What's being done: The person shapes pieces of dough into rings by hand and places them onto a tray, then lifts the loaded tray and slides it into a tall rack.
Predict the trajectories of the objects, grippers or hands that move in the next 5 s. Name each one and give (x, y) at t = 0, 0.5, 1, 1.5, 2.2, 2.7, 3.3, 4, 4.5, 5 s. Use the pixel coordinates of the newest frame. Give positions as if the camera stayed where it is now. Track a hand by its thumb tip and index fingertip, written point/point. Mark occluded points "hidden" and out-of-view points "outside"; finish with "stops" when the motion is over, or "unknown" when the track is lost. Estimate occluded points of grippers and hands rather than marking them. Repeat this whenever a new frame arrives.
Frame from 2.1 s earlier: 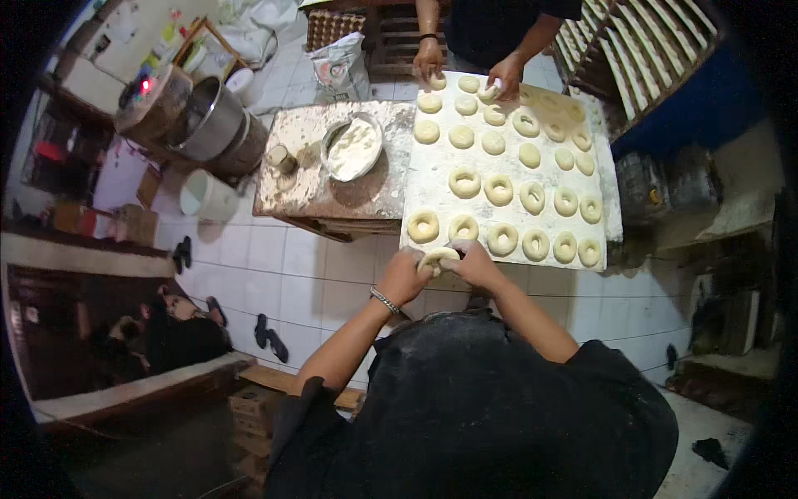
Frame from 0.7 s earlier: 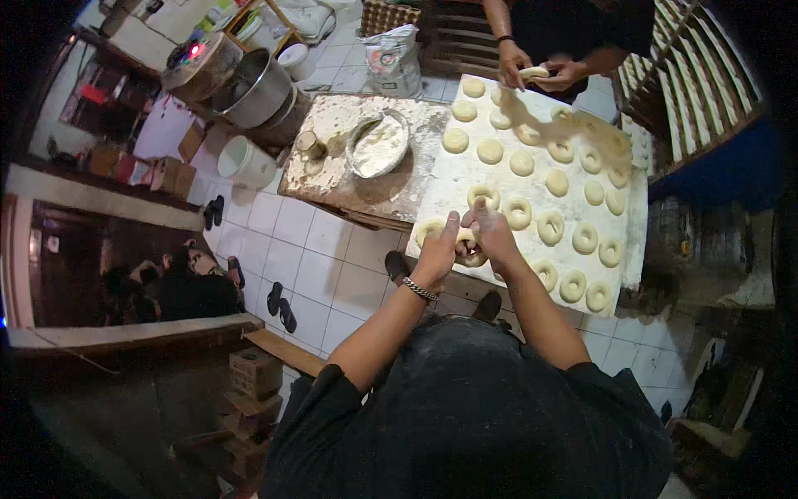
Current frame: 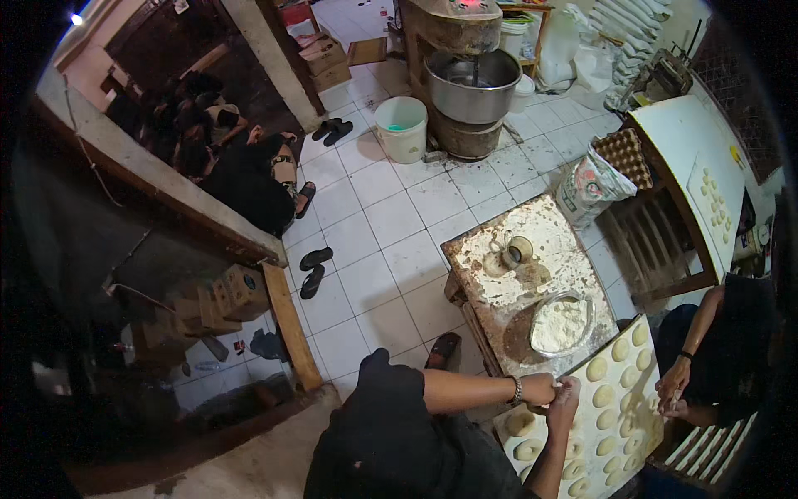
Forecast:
pale dough piece: (556, 389) (558, 443) (534, 491) (549, 471) (559, 456) (552, 422) (550, 405) (555, 410) stops
pale dough piece: (614, 478) (614, 478) (614, 478) (614, 478) (614, 478) (614, 478) (614, 478) (597, 491) outside outside
left hand: (566, 398)/(544, 406) (557, 448)/(537, 448) (549, 492)/(526, 493) (564, 463)/(538, 464) (575, 444)/(561, 455) (550, 421)/(549, 414) (535, 411)/(544, 403) (579, 496)/(585, 483) outside/(527, 498) outside
right hand: (570, 385)/(560, 384) (567, 440)/(551, 442) (538, 494)/(533, 486) (570, 472)/(544, 471) (581, 458)/(563, 457) (559, 433)/(560, 426) (552, 476)/(556, 476) (590, 496)/(594, 492) outside/(535, 497) outside

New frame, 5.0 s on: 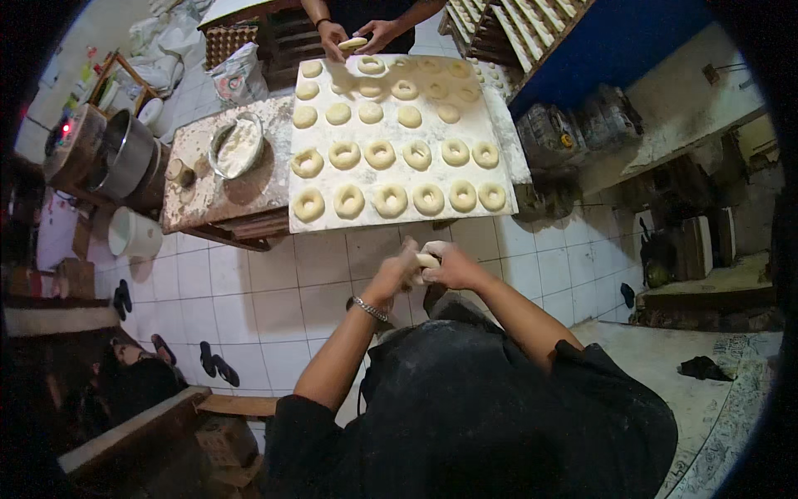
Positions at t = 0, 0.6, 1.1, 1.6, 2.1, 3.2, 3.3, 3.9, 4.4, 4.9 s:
pale dough piece: (426, 261) (519, 247) (512, 232) (505, 188) (523, 198) (490, 198) (490, 199) (546, 203) (546, 196) (506, 133)
left hand: (412, 253)/(423, 266) (503, 228)/(501, 248) (502, 210)/(503, 231) (494, 161)/(501, 191) (518, 181)/(512, 203) (465, 179)/(482, 207) (471, 178)/(486, 208) (548, 187)/(534, 209) (547, 177)/(538, 206) (501, 133)/(500, 140)
right hand: (419, 273)/(419, 259) (511, 242)/(501, 249) (519, 202)/(503, 224) (507, 167)/(496, 198) (527, 174)/(512, 201) (501, 163)/(476, 184) (502, 166)/(478, 183) (549, 182)/(532, 184) (538, 190)/(531, 194) (515, 134)/(510, 134)

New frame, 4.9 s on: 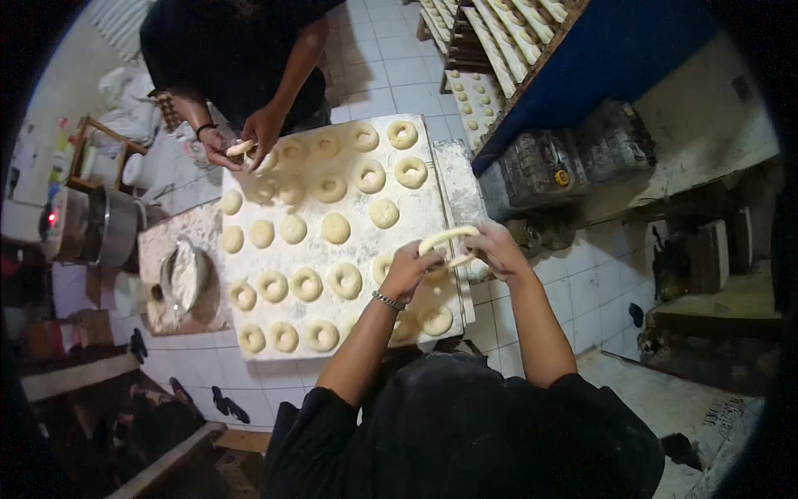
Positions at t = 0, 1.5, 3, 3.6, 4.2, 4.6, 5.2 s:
pale dough piece: (449, 246) (420, 213) stops
pale dough piece: (384, 213) (400, 391) (414, 384) (430, 311) (381, 222) stops
pale dough piece: (335, 227) (335, 227) (335, 227) (335, 227) (335, 227) (342, 235) (387, 377)
left hand: (439, 252)/(442, 253) (399, 397)/(392, 386) (418, 387)/(422, 392) (421, 325)/(420, 315) (351, 260)/(349, 258) (339, 242)/(331, 233) (381, 386)/(374, 373)
right hand: (463, 242)/(458, 239) (406, 398)/(391, 382) (415, 386)/(409, 386) (426, 299)/(421, 298) (393, 235)/(410, 225) (384, 250)/(399, 231) (389, 386)/(381, 366)

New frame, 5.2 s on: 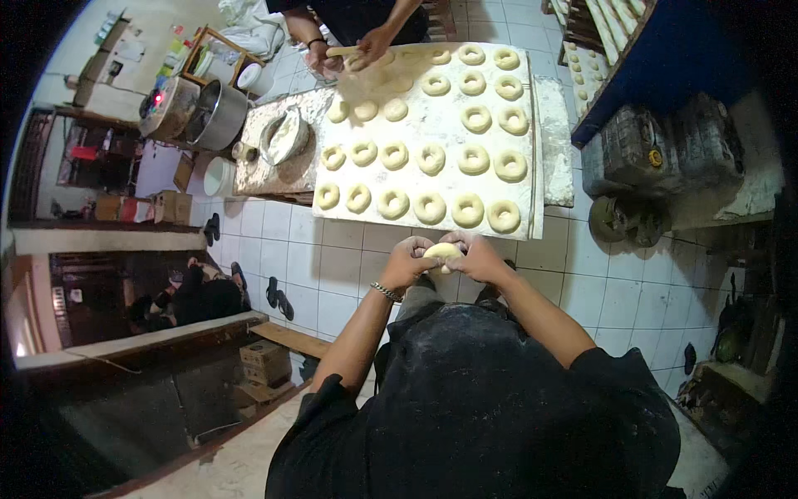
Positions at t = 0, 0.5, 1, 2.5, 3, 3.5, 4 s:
pale dough piece: (443, 254) (388, 279) (362, 288) (440, 156) (436, 115) stops
pale dough piece: (395, 110) (395, 110) (395, 110) (395, 110) (395, 110) (426, 156) (405, 245)
left hand: (434, 261)/(431, 248) (381, 284)/(377, 272) (331, 263)/(361, 283) (422, 159)/(425, 159) (398, 127)/(399, 124) (415, 158)/(415, 145) (396, 244)/(393, 235)
right hand: (441, 263)/(441, 245) (382, 286)/(390, 273) (369, 294)/(376, 281) (443, 148)/(448, 150) (446, 120)/(460, 110) (427, 161)/(439, 157) (403, 258)/(406, 246)

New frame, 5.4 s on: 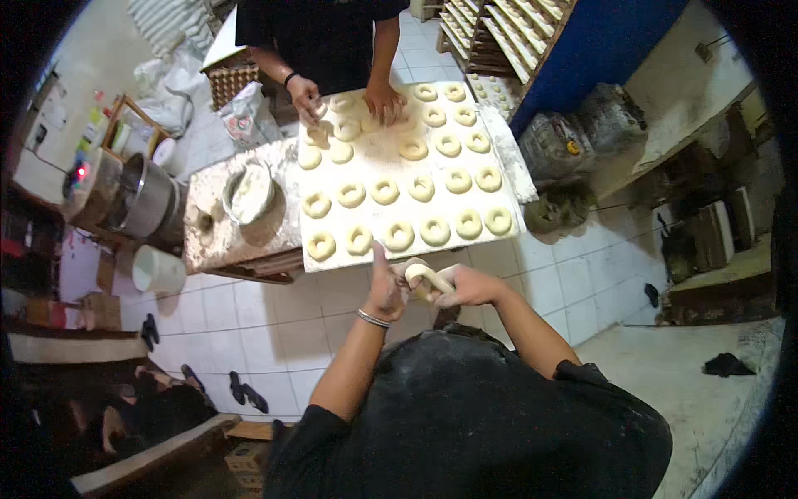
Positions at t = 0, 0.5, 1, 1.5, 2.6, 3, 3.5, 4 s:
pale dough piece: (425, 281) (428, 205) (364, 151) stops
pale dough piece: (340, 152) (340, 152) (340, 152) (347, 163) (310, 317) (312, 313) (372, 273) (382, 203)
left hand: (370, 246)/(419, 271) (401, 202)/(411, 212) (352, 174)/(347, 179) (347, 170)/(341, 165) (281, 294)/(313, 300) (312, 307)/(303, 284) (344, 263)/(372, 281) (377, 221)/(379, 220)
right hand: (438, 299)/(431, 291) (437, 208)/(433, 211) (395, 159)/(404, 155) (383, 162)/(396, 152) (324, 326)/(321, 310) (303, 324)/(295, 324) (384, 277)/(377, 274) (395, 196)/(391, 199)

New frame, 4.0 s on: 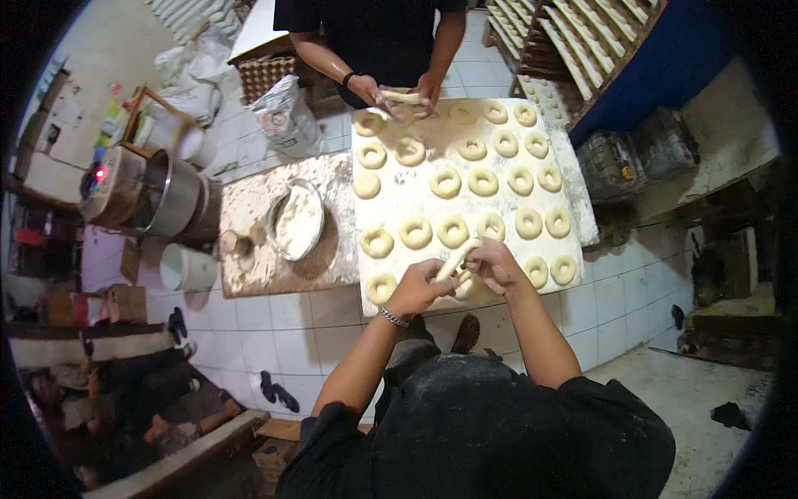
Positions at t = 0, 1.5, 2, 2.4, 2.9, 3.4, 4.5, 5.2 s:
pale dough piece: (456, 262) (399, 192) stops
pale dough piece: (367, 185) (415, 305) (380, 338) (381, 343) (452, 317) (476, 287) (363, 193) (371, 195)
left hand: (450, 281)/(450, 276) (409, 315)/(396, 307) (371, 340)/(379, 342) (347, 325)/(380, 331) (420, 294)/(445, 308) (446, 268)/(463, 287) (368, 207)/(355, 202) (364, 262)/(356, 262)
right hand: (470, 253)/(464, 253) (418, 315)/(411, 295) (382, 349)/(381, 333) (392, 342)/(384, 333) (446, 279)/(451, 302) (480, 236)/(468, 272) (449, 210)/(459, 203) (542, 210)/(544, 205)

